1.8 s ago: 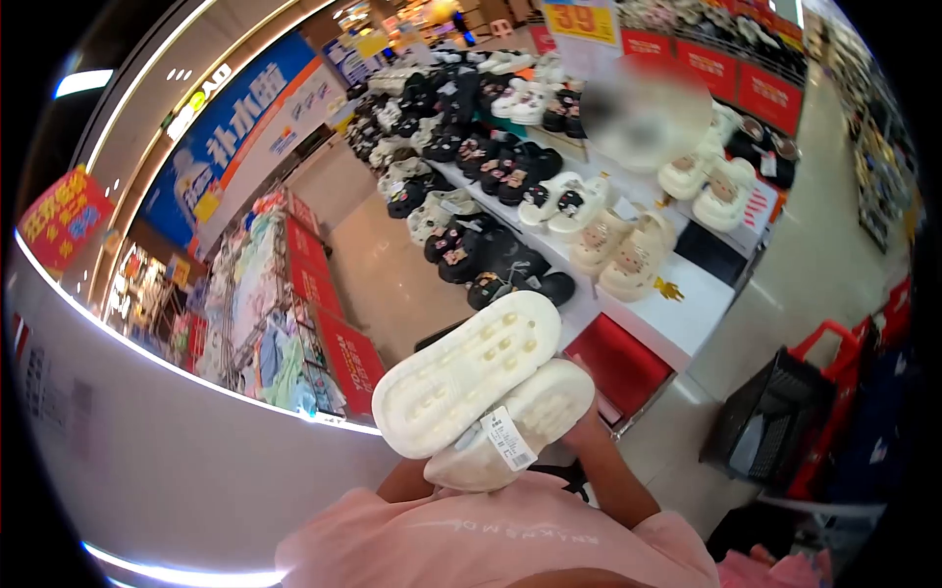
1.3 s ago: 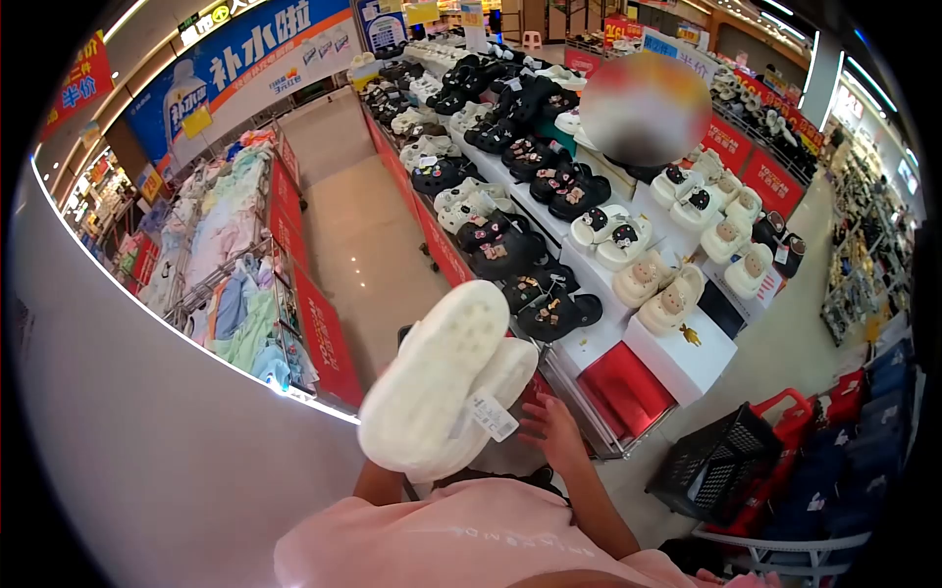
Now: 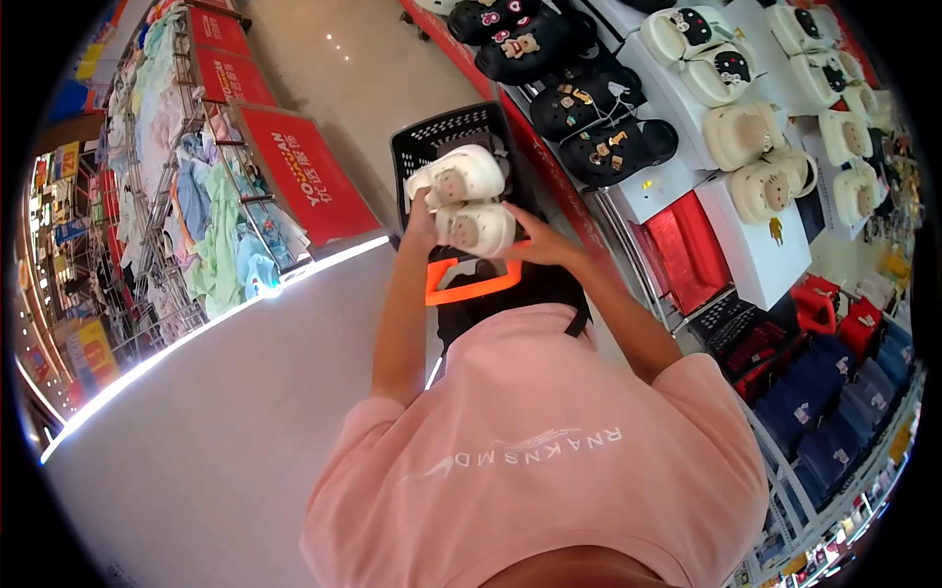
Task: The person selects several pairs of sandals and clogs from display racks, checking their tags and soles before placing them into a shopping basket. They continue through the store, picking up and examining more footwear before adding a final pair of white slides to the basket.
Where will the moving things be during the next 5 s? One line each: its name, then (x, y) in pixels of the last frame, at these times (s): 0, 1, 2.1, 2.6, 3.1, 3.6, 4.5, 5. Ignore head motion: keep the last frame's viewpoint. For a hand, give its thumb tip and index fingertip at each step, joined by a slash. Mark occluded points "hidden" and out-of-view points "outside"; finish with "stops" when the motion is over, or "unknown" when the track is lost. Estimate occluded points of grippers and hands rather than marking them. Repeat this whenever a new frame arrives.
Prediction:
pair of white clogs with bear charms: (464, 203) (434, 193) (382, 147) (343, 108) (295, 100) (282, 52) (255, 14) outside
black shopping basket with orange handle: (453, 176) (460, 187) (387, 125) (344, 98) (305, 81) (284, 48) (259, 6) outside
left hand: (429, 187)/(452, 184) (449, 240)/(455, 240) (408, 177)/(399, 170) (352, 130)/(347, 128) (300, 94)/(300, 92) (273, 69)/(273, 68) (236, 23)/(238, 26) (231, 1)/(233, 3)
right hand: (501, 257)/(505, 203) (478, 260)/(487, 264) (414, 124)/(424, 128) (350, 84)/(362, 85) (297, 81)/(315, 77) (260, 54)/(277, 52) (234, 17)/(248, 16) outside

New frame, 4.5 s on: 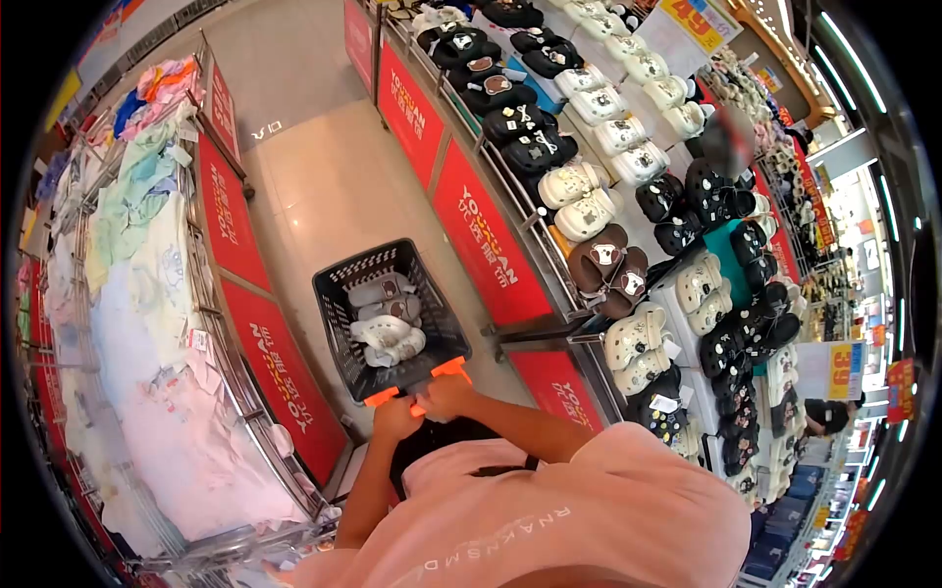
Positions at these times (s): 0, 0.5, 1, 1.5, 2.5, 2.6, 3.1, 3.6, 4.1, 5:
pair of white clogs with bear charms: (387, 340) (364, 274) (350, 217) (326, 174) (313, 118) (317, 117) (309, 107) stops
black shopping basket with orange handle: (389, 320) (367, 260) (346, 203) (328, 161) (305, 106) (307, 104) (302, 91) stops
pair of cream sandals with bows: (439, 19) (439, 19) (439, 19) (439, 19) (439, 19) (439, 19) (440, 18) (444, 18) (444, 16) outside
left hand: (422, 412)/(413, 407) (377, 320)/(371, 316) (347, 230)/(342, 231) (322, 156)/(320, 157) (304, 85)/(294, 90) (303, 81)/(292, 86) (308, 51)/(306, 55) (429, 12)/(426, 15) (426, 9)/(424, 15) (408, 13)/(415, 25)
right hand: (419, 398)/(437, 401) (375, 303)/(394, 309) (346, 208)/(364, 217) (320, 147)/(336, 153) (339, 37)/(339, 42) (379, 13)/(380, 15) (431, 12)/(438, 13) (435, 13)/(442, 14) (433, 9)/(441, 8) outside

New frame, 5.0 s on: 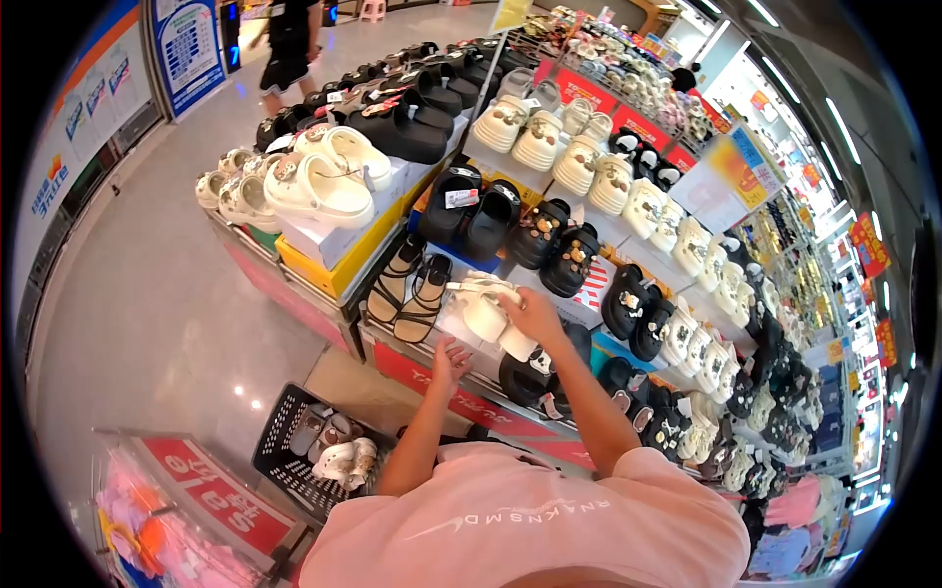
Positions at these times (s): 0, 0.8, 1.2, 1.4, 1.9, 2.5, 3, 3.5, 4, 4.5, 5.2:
pair of cream sandals with bows: (493, 312) (507, 347) (541, 359) (568, 376) (602, 345) (581, 367) (516, 364) (440, 334) (447, 351) (499, 364) (422, 456)
left hand: (442, 337)/(453, 340) (452, 340)/(439, 306) (539, 377)/(527, 325) (583, 387)/(583, 345) (625, 364)/(647, 325) (617, 387)/(623, 361) (495, 392)/(479, 360) (357, 383)/(379, 334) (339, 374)/(389, 318) (426, 351)/(474, 328) (361, 491)/(371, 448)
right hand: (498, 301)/(513, 304) (573, 322)/(556, 323) (563, 347)/(556, 329) (596, 368)/(560, 360) (628, 354)/(604, 346) (598, 361)/(580, 354) (578, 342)/(562, 319) (496, 353)/(538, 298) (529, 423)/(554, 376) (553, 413)/(568, 386) (480, 435)/(466, 411)

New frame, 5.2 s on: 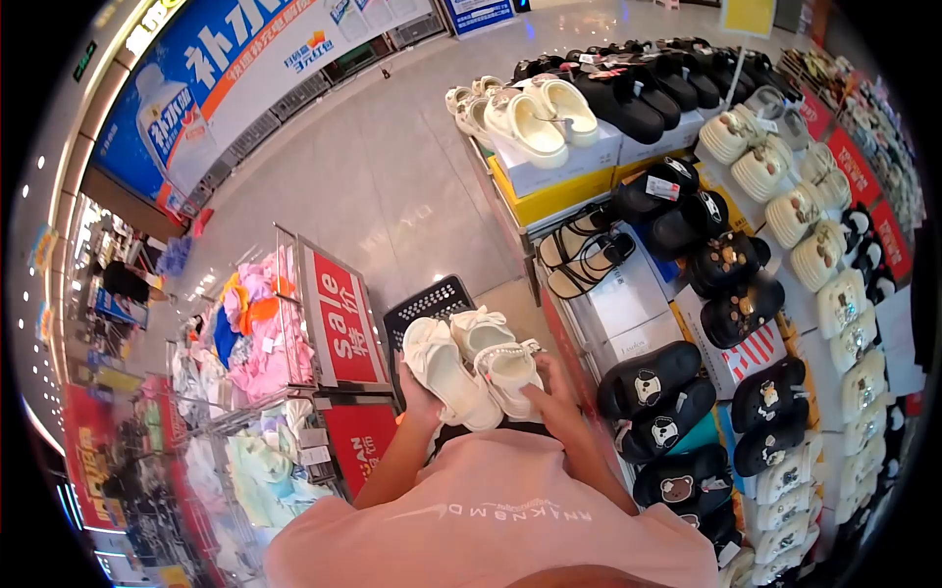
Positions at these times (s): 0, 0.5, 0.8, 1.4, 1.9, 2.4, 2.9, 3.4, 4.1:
pair of white clogs with bear charms: (452, 359) (452, 359) (452, 359) (452, 359) (422, 343) (408, 309) (407, 259) (389, 223) (374, 180)
black shopping basket with orange handle: (434, 326) (434, 326) (434, 326) (434, 326) (403, 323) (391, 289) (396, 232) (376, 199) (366, 158)
pair of cream sandals with bows: (471, 367) (420, 350) (421, 360) (433, 338) (398, 324) (389, 293) (398, 237) (373, 203) (359, 164)
left hand: (404, 350)/(439, 331) (399, 349)/(417, 345) (412, 367)/(416, 369) (427, 367)/(428, 367) (410, 384)/(404, 393) (384, 330)/(382, 334) (371, 274)/(369, 282) (368, 229)/(369, 234) (360, 179)/(360, 184)
right hand: (522, 387)/(531, 361) (433, 349)/(446, 341) (435, 358)/(442, 346) (448, 361)/(451, 356) (432, 381)/(442, 385) (411, 328)/(419, 331) (398, 267)/(404, 271) (395, 221)/(400, 223) (392, 173)/(396, 177)

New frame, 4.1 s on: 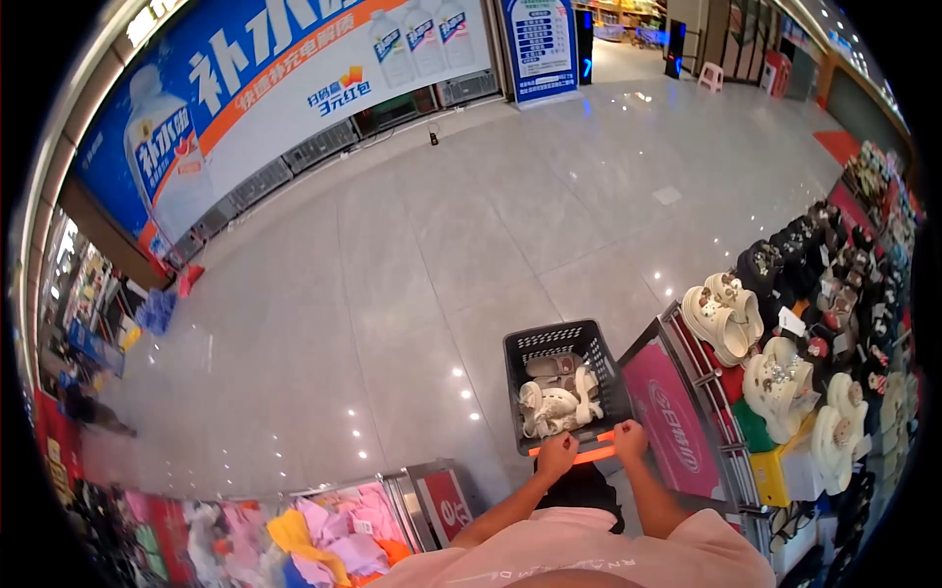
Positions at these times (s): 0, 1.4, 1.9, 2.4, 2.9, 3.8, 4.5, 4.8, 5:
pair of white clogs with bear charms: (556, 406) (604, 288) (637, 275) (662, 262) (672, 260) stops
black shopping basket with orange handle: (565, 385) (622, 267) (656, 256) (681, 244) (687, 241) stops
pair of cream sandals with bows: (559, 400) (610, 285) (642, 276) (667, 263) stops
left hand: (575, 439)/(571, 443) (594, 243)/(588, 247) (631, 217)/(628, 220) (667, 201)/(664, 205) (681, 199)/(680, 202) (772, 256)/(783, 261) (771, 257)/(778, 258) (764, 252)/(767, 248) (759, 257)/(753, 253)
right hand: (619, 425)/(622, 431) (610, 275)/(611, 285) (648, 236)/(647, 245) (681, 219)/(680, 227) (736, 224)/(741, 229) (761, 255)/(769, 264) (780, 274)/(774, 280) stops

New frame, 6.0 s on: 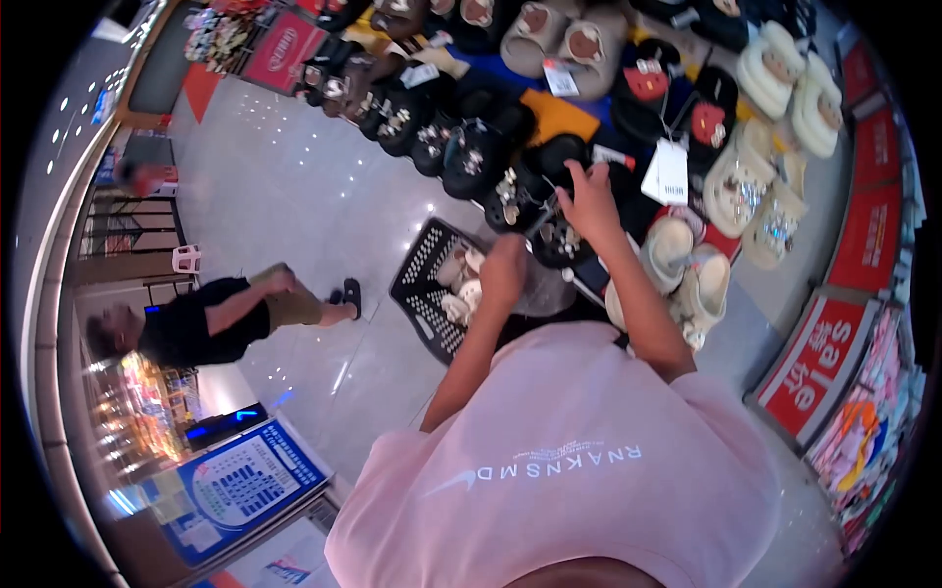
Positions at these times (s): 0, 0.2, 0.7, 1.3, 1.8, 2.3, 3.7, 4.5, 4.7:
black shopping basket with orange handle: (449, 291) (449, 291) (449, 291) (449, 291) (449, 291) (449, 291) (449, 291) (419, 307) (426, 312)
pair of black clogs with flower charms: (542, 203) (548, 203) (548, 210) (511, 246) (491, 398) (500, 399) (421, 316) (427, 324) (429, 320)
left hand: (521, 248)/(519, 246) (536, 265)/(537, 254) (548, 277)/(540, 247) (446, 274)/(468, 255) (397, 401)/(391, 350) (421, 414)/(407, 376) (392, 334)/(394, 328) (460, 373)/(457, 363) (424, 371)/(424, 368)
right hand: (558, 194)/(567, 164) (530, 194)/(544, 169) (530, 196)/(544, 178) (538, 242)/(532, 226) (511, 371)/(492, 360) (486, 374)/(469, 368) (429, 302)/(439, 297) (451, 341)/(457, 336) (467, 347)/(476, 346)

